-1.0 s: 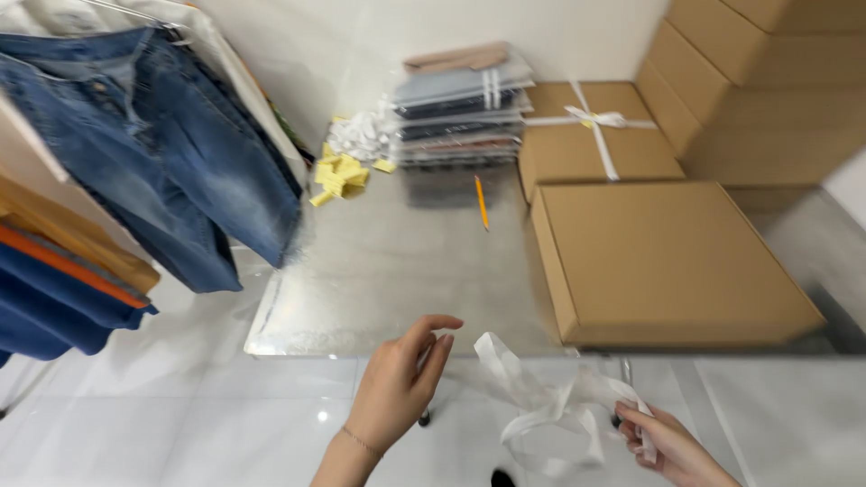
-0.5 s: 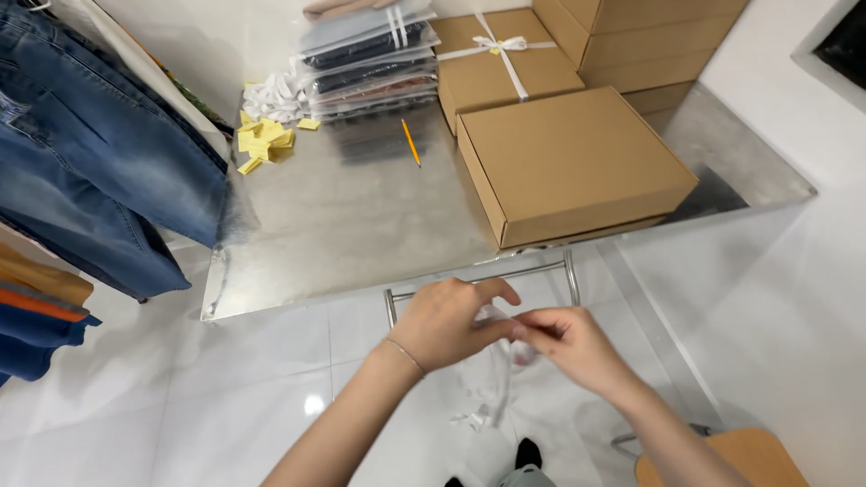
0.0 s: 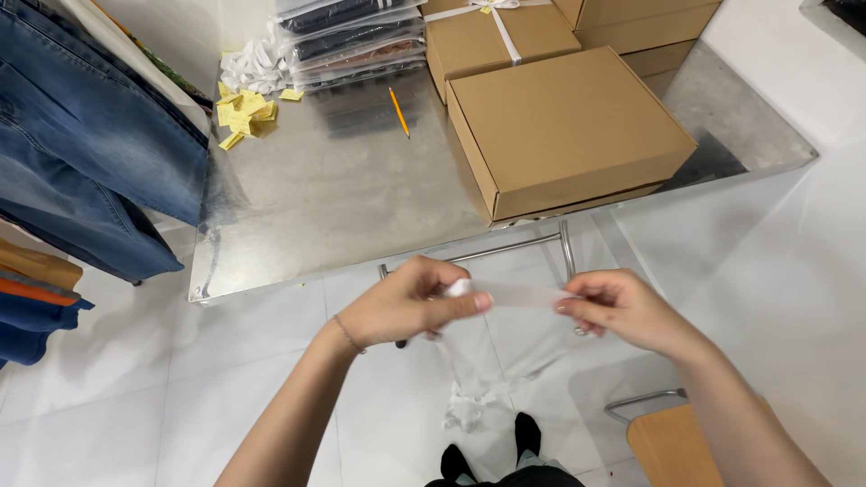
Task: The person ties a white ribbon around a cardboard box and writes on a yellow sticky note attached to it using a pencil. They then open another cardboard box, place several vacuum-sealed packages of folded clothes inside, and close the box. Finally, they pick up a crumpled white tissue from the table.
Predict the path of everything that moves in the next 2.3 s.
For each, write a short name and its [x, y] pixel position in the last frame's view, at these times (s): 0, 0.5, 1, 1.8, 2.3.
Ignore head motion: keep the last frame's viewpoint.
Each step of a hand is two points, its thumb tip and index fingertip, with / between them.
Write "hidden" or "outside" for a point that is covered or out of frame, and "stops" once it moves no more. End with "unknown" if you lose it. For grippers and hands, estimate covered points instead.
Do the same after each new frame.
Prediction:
long white ribbon: [521, 296] [513, 355] [528, 322] [628, 118] [561, 138]
left hand: [489, 303]/[443, 317] [526, 330]/[505, 360] [478, 310]/[466, 340] [461, 119]/[455, 147] [448, 153]/[447, 166]
right hand: [560, 310]/[567, 320] [533, 337]/[512, 339] [579, 343]/[566, 353] [795, 107]/[797, 124] [669, 119]/[685, 123]

